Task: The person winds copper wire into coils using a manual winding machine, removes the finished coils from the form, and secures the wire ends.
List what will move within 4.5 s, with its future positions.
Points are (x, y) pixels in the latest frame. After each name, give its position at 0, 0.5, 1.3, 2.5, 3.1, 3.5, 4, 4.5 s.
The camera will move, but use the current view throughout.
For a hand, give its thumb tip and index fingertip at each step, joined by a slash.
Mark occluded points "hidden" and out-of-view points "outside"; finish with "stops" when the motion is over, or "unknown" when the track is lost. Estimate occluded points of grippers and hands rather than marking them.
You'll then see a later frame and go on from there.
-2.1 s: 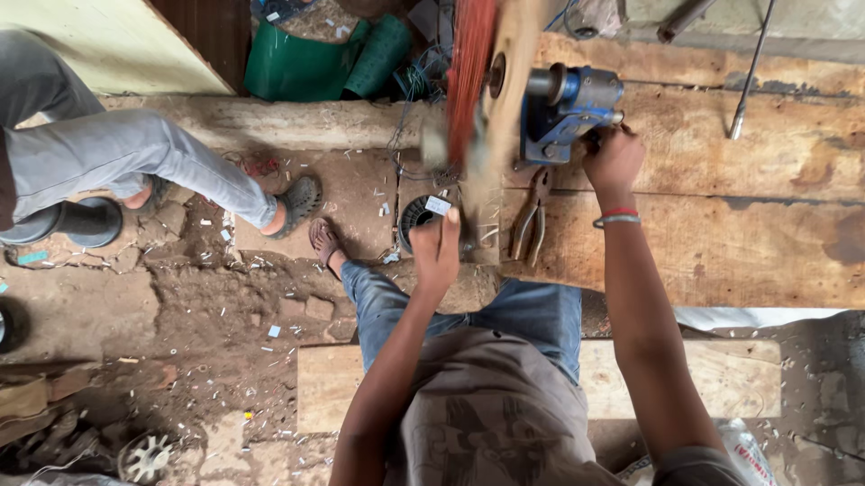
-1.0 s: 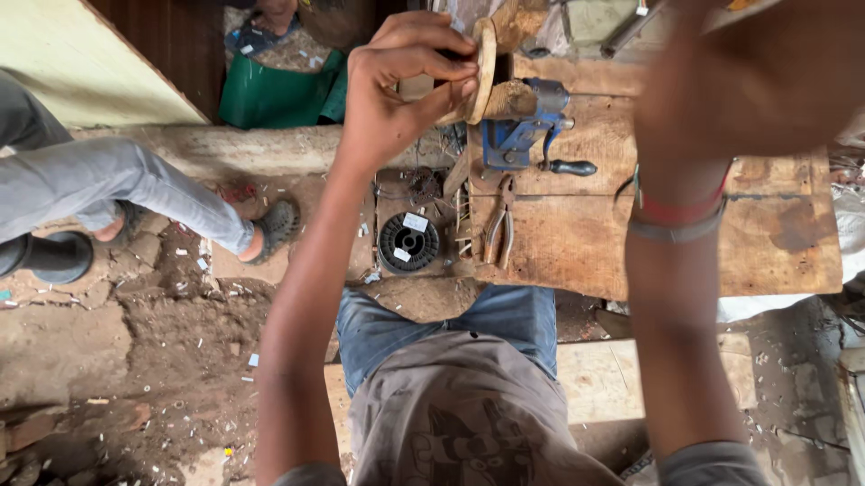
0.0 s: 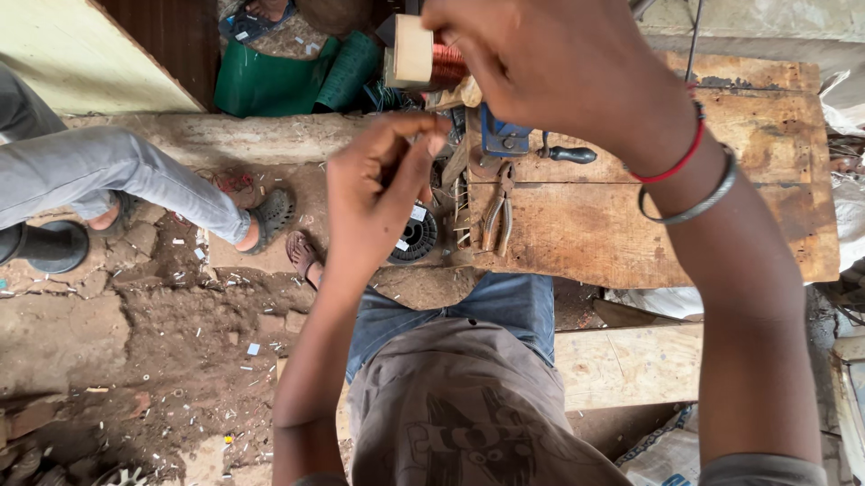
wooden winding form with two bobbins: (453, 78) (461, 95) (461, 128) (460, 122) (481, 89) (481, 89) (477, 103) (475, 82)
copper wire coil: (449, 61) (447, 60) hidden hidden (448, 73) (448, 73) (444, 96) (440, 29)
left hand: (430, 146)/(438, 132) (434, 87)/(426, 29) (416, 54)/(432, 29) (412, 57)/(436, 41) (470, 133)/(476, 133) (391, 124)/(419, 154) (437, 125)/(444, 127) (416, 64)/(408, 62)
right hand: (461, 43)/(445, 33) (461, 85)/(473, 87) (463, 71)/(460, 54) (457, 59)/(461, 52) (666, 278)/(641, 269) (460, 364)/(448, 376) (527, 94)/(527, 91) (455, 195)/(460, 167)

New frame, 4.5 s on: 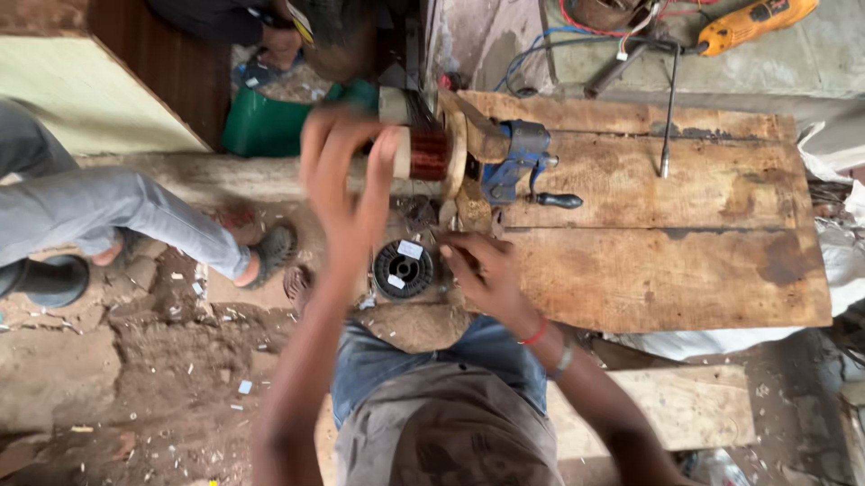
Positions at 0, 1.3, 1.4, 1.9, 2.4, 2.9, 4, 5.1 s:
wooden winding form with two bobbins: (459, 151) (471, 98) (469, 92) (468, 96) (452, 127) stops
copper wire coil: (428, 151) (428, 151) (428, 151) (405, 107) (402, 293) (452, 323) (463, 325) (465, 317)
left hand: (405, 136)/(399, 133) (462, 30)/(446, 49) (466, 27)/(440, 44) (433, 6)/(406, 37) (361, 228)/(368, 241) (446, 305)/(447, 300) (457, 315)/(462, 305) (437, 322)/(455, 314)
right hand: (448, 245)/(452, 219) (416, 193)/(394, 185) (412, 189)/(390, 183) (395, 177)/(386, 174) (423, 273)/(425, 258) (470, 303)/(464, 296) (487, 287)/(485, 296) (477, 314)/(474, 320)

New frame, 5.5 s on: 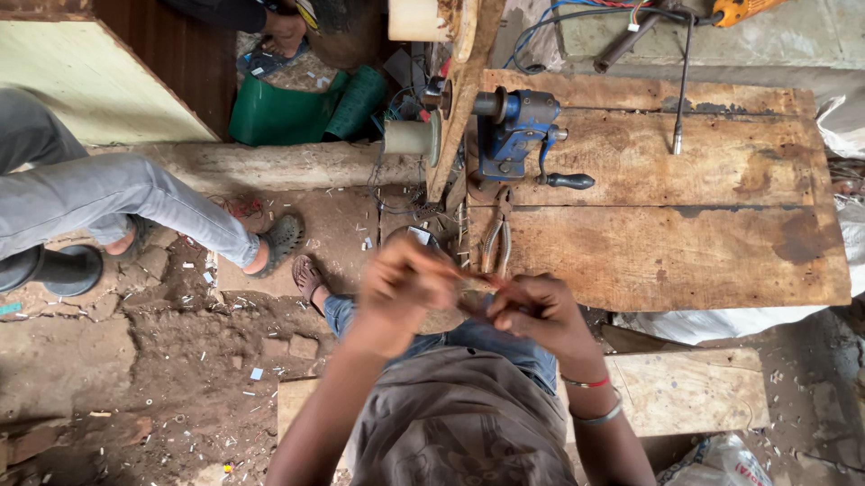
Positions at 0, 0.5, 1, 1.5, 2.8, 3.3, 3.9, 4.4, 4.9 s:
wooden winding form with two bobbins: (459, 94) (459, 94) (463, 72) (490, 104) (448, 97) (451, 99) (446, 80) (449, 105) (456, 84)
blue winder crank with black handle: (569, 181) (569, 181) (569, 172) (574, 184) (573, 87) (566, 179) (625, 83) (564, 143) (621, 157)
copper wire coil: (480, 281) (712, 176) (672, 199) stops
copper wire coil: hidden hidden hidden hidden hidden hidden (432, 95) (429, 125) (446, 96)
left hand: (439, 283)/(437, 279) (435, 239)/(433, 198) (444, 128)/(416, 86) (420, 259)/(433, 280) (421, 272)/(431, 292) stops
right hand: (506, 315)/(503, 313) (707, 264)/(695, 263) (548, 167)/(548, 162) (542, 159)/(542, 175) (573, 69)/(576, 70) (547, 184)/(556, 178) (625, 92)/(617, 75) (553, 143)/(556, 137) (615, 159)/(612, 150)

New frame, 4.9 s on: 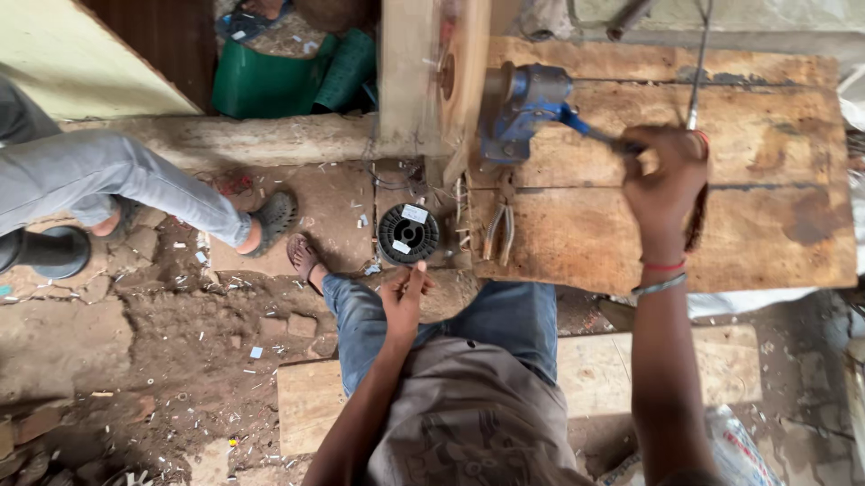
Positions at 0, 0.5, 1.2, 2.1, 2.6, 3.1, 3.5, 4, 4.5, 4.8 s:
blue winder crank with black handle: (632, 146) (570, 75) (643, 107) (607, 177) (588, 44) (594, 184) (635, 24) (566, 165) (644, 33) (581, 95)
copper wire coil: (441, 74) (417, 105) (424, 85) (426, 83) (424, 83) (426, 78) (426, 89) (424, 73) (450, 71) (449, 103)
right hand: (624, 146)/(622, 136) (568, 62)/(567, 54) (639, 100)/(635, 89) (600, 170)/(600, 167) (584, 46)/(584, 32) (592, 171)/(584, 172) (629, 36)/(625, 15) (563, 167)/(561, 160) (640, 46)/(635, 29) (573, 76)/(572, 69)

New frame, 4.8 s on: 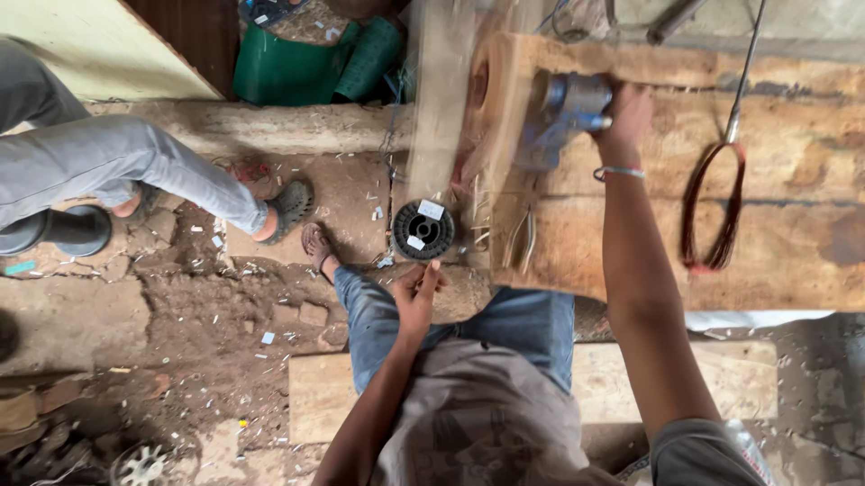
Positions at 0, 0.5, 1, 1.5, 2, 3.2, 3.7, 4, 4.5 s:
blue winder crank with black handle: (611, 108) (663, 183) (607, 94) (658, 187) (615, 81) (588, 143) (695, 116) (635, 50) (624, 202)
copper wire coil: (473, 108) (457, 108) (451, 85) (461, 71) (455, 112) (476, 82) (460, 101) (459, 89) (472, 74)
right hand: (604, 88)/(604, 81) (662, 169)/(655, 165) (606, 80)/(608, 72) (652, 173)/(651, 171) (607, 69)/(606, 66) (589, 140)/(594, 133) (694, 108)/(684, 101) (637, 48)/(629, 37) (622, 196)/(615, 193)

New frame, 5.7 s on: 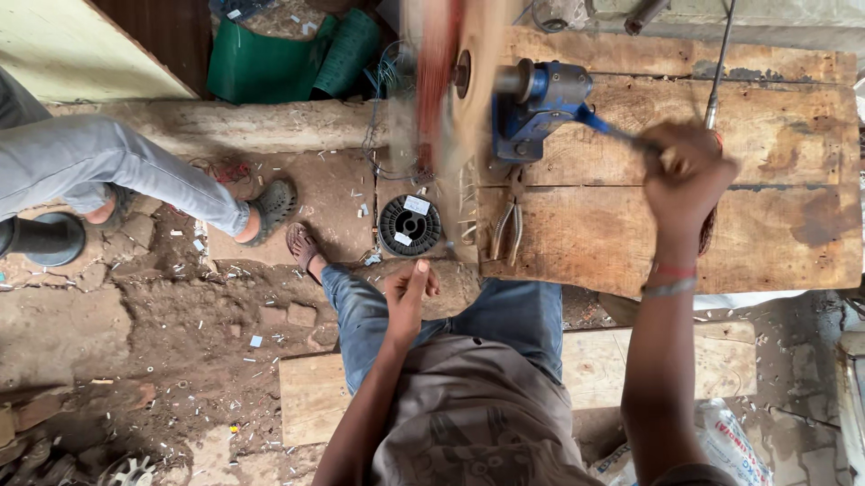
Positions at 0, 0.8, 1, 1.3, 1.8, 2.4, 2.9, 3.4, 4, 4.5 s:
wooden winding form with two bobbins: (468, 78) (464, 81) (482, 105) (489, 128) (509, 88) (459, 112) (473, 141) (468, 136) (492, 140) (504, 131)
blue winder crank with black handle: (651, 149) (570, 141) (578, 156) (605, 191) stops
copper wire coil: (435, 81) (442, 67) (450, 99) (453, 114) (472, 44) hidden hidden hidden (451, 102) (468, 114)
left hand: (422, 263)/(434, 286) (424, 214)/(418, 252) (431, 223)/(432, 248) (432, 182)/(411, 128) (477, 92)/(479, 80) (442, 63)/(453, 37) (421, 79)/(436, 38) (429, 79)/(437, 53) (473, 142)/(473, 141) (343, 180)/(383, 204)
right hand: (651, 134)/(641, 131) (570, 147)/(567, 142) (563, 167)/(562, 152) (534, 181)/(537, 160) (501, 55)/(497, 8) (483, 66)/(485, 60) (454, 60)/(456, 46) (463, 98)/(467, 85) (663, 347)/(659, 333) (526, 319)/(510, 317)

